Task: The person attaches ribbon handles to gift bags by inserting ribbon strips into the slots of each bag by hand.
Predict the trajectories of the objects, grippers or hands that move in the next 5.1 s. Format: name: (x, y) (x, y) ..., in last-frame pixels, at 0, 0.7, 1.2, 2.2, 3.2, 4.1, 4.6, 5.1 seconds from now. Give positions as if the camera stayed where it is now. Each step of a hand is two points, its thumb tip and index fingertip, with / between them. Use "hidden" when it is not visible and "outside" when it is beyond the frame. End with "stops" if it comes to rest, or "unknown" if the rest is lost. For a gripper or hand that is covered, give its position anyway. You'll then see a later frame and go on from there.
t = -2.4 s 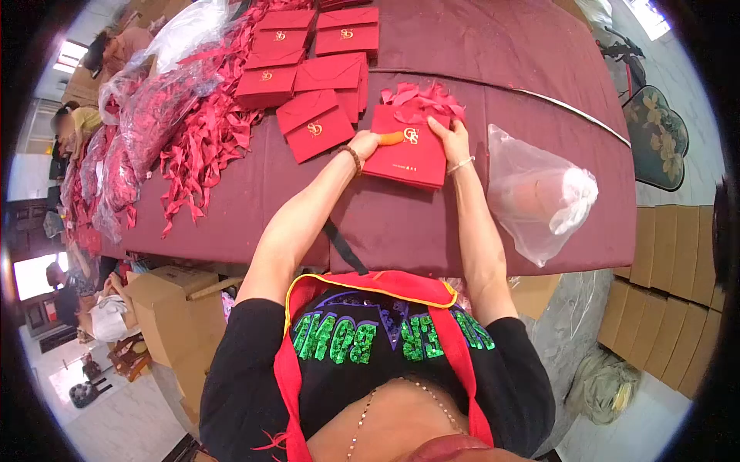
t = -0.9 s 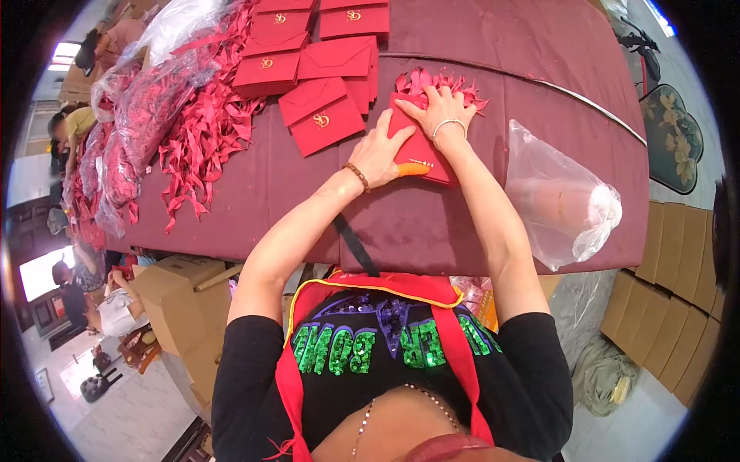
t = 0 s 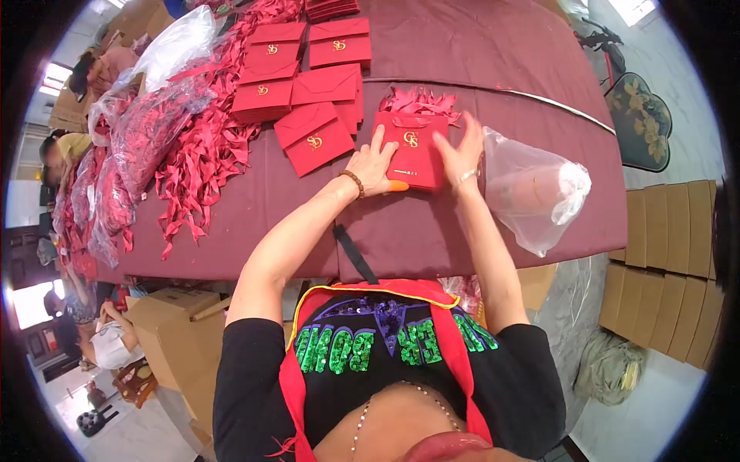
stack of red gift bags with ribbon handles: (410, 146) (411, 123) stops
stack of flat red gift bags: (313, 137) (313, 137) (306, 139) (304, 157) (234, 193) (246, 241) (242, 186) (267, 210)
small pile of flat red gift bags: (330, 90) (330, 90) (330, 90) (320, 104) (234, 223) hidden hidden hidden
red gift bag with gold logo: hidden hidden hidden hidden hidden (236, 246) (232, 186) (261, 208)
left hand: (403, 188)/(393, 143) (403, 165)/(391, 118) (339, 141)/(321, 120) (296, 189)/(286, 160) (190, 227)/(191, 212) (214, 235)/(231, 218) (215, 185)/(226, 174) (246, 207)/(241, 189)
right hand: (436, 134)/(466, 113) (418, 137)/(438, 110) (346, 102)/(369, 68) (321, 98)/(367, 94) (258, 177)/(285, 162) (233, 248)/(252, 211) (269, 205)/(286, 192) (232, 291)/(235, 280)

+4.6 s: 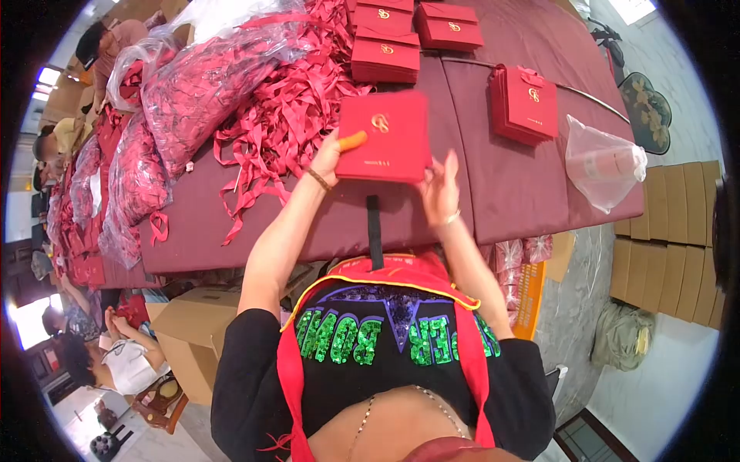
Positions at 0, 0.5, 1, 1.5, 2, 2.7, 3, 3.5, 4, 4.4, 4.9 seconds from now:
stack of flat red gift bags: (383, 140) (396, 172) (400, 172) (395, 169) (395, 169) (395, 169) (395, 169) (395, 169) (395, 169) (394, 170) (411, 208)
red gift bag with gold logo: (383, 136) (397, 167) (401, 168) (397, 165) (397, 165) (397, 165) (397, 165) (397, 165) (397, 165) (394, 166) (416, 206)
red ribbon strip: hidden hidden hidden hidden hidden (313, 169) (317, 172) (331, 187) (332, 197) (323, 195) (321, 205)
left hand: (361, 133)/(366, 124) (384, 164)/(361, 148) (390, 170)/(352, 154) (296, 108)/(286, 104) (288, 113)/(286, 101) (348, 160)/(339, 155) (336, 158)/(331, 160) (332, 155)/(331, 144) (330, 176)/(333, 162) (347, 168)/(345, 161) (357, 191)/(356, 177)
right hand: (440, 159)/(438, 150) (396, 257)/(381, 247) (452, 155)/(448, 146) (429, 142)/(427, 129) (473, 86)/(455, 71) (471, 108)/(462, 104) (451, 108)/(447, 101) (424, 112)/(411, 92) (470, 109)/(456, 101) (405, 157)/(414, 124) (434, 196)/(448, 157)

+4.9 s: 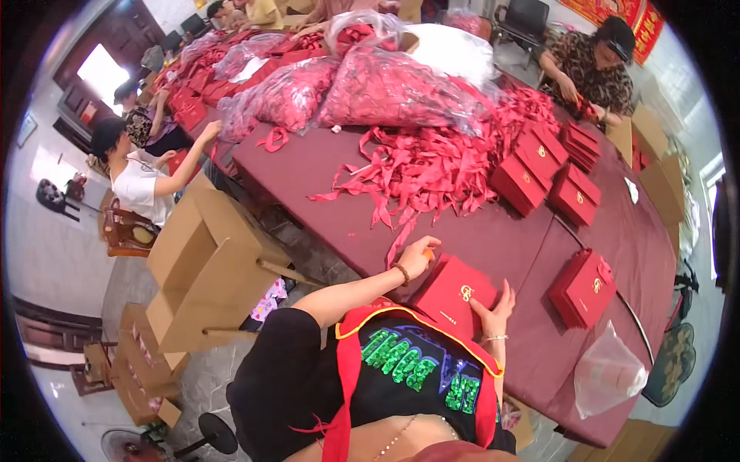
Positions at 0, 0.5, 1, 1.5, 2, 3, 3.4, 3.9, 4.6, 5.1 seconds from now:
red ribbon strip: (400, 239) (402, 237) (427, 232) (427, 243) (428, 245) (434, 242) (430, 240) (434, 288) (432, 279) (445, 280)
left hand: (431, 252)/(438, 244) (441, 253)/(444, 247) (445, 264)/(447, 259) (453, 279)/(458, 274) (455, 283)/(459, 280) (464, 283)/(468, 274) (462, 286)/(461, 275) (456, 278)/(452, 277) (468, 267)/(462, 267) (460, 266)/(462, 256)
right hand: (475, 301)/(507, 282) (458, 274)/(473, 263) (469, 287)/(478, 282) (464, 289)/(465, 278) (464, 292)/(464, 278) (464, 293)/(467, 278) (462, 295)/(464, 280) (457, 297)/(462, 287) (454, 297)/(457, 287) (476, 309)/(485, 298)

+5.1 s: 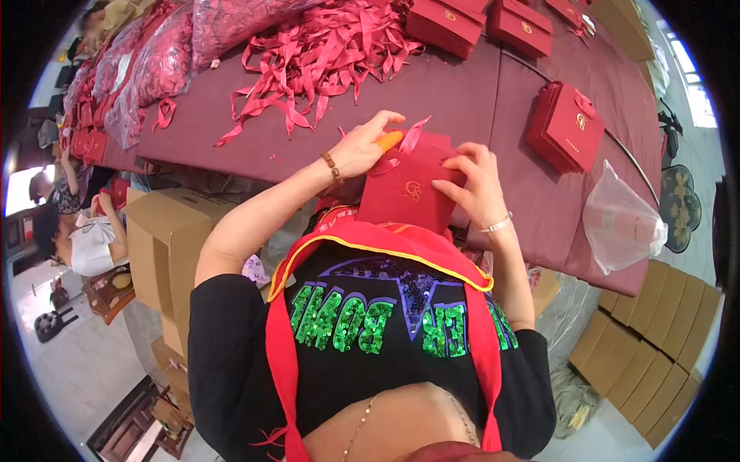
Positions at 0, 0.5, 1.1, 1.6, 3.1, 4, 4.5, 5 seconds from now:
red ribbon strip: (390, 162) (364, 164) (390, 150) (377, 150) (365, 157) (366, 153) stops
left hand: (399, 138)/(399, 125) (323, 190)/(342, 151) (368, 120)/(379, 113) (420, 177)/(419, 171) (416, 181)/(416, 177) (413, 166)/(419, 156) (419, 176)/(423, 173) (428, 177)/(428, 174)

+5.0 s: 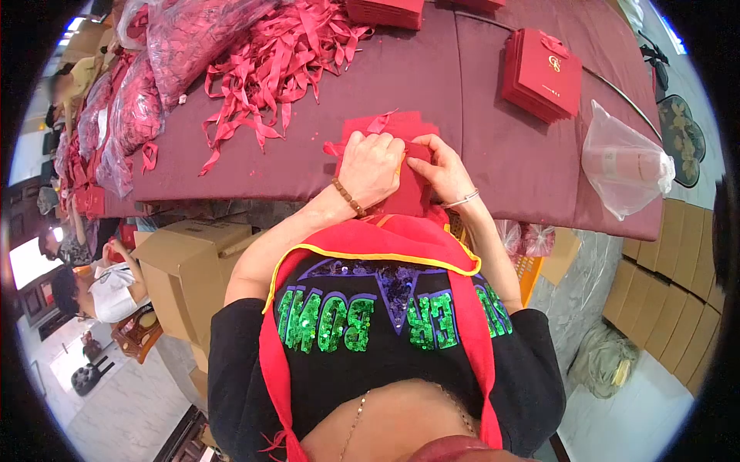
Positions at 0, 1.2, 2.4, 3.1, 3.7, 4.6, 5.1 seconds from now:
red gift bag with gold logo: (388, 173) (377, 178) (364, 183) (361, 180) (386, 142) (381, 163) (383, 167)
red ribbon strip: (332, 148) (314, 151) (345, 180) (355, 111) (404, 79) (372, 113) (371, 110)
red ribbon strip: hidden hidden hidden hidden hidden (285, 107) (310, 147)
left hand: (395, 158)/(394, 155) (382, 153)/(372, 138) (376, 95)/(370, 109) (377, 55)/(368, 73) (386, 121)/(399, 105) (314, 99)/(310, 94) (316, 115)/(325, 103)
right hand: (410, 160)/(413, 142) (397, 161)/(400, 141) (383, 166)/(387, 153) (386, 165)/(388, 151) (429, 124)/(432, 102) (410, 147)/(400, 134) (395, 125)/(392, 112)

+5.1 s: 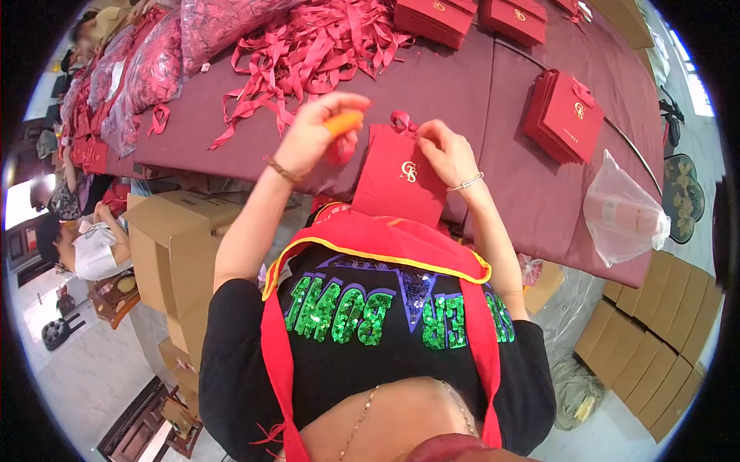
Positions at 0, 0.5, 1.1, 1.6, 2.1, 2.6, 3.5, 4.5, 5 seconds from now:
red gift bag with gold logo: (402, 179) (404, 187) (407, 188) (405, 189) (402, 191) (399, 195) (408, 195) stops
red ribbon strip: (402, 121) (406, 129) (408, 129) (407, 130) (409, 131) (417, 135) (429, 141) stops
red ribbon strip: (341, 147) (354, 129) (354, 130) (354, 131) (368, 173) (359, 172) (380, 162) (365, 172) (367, 174)
left hand: (355, 117)/(365, 106) (388, 153)/(388, 147) (397, 155)/(394, 151) (397, 156)/(396, 152) (397, 152)/(397, 145) (401, 155)/(395, 153) (363, 117)/(351, 116) (429, 178)/(431, 171) (434, 181)/(433, 176)
right hand: (423, 141)/(421, 127) (410, 160)/(414, 141) (412, 164)/(413, 145) (410, 167)/(411, 149) (408, 170)/(411, 156) (407, 174)/(406, 161) (443, 190)/(451, 176) (441, 183)/(445, 173) (441, 184)/(453, 174)

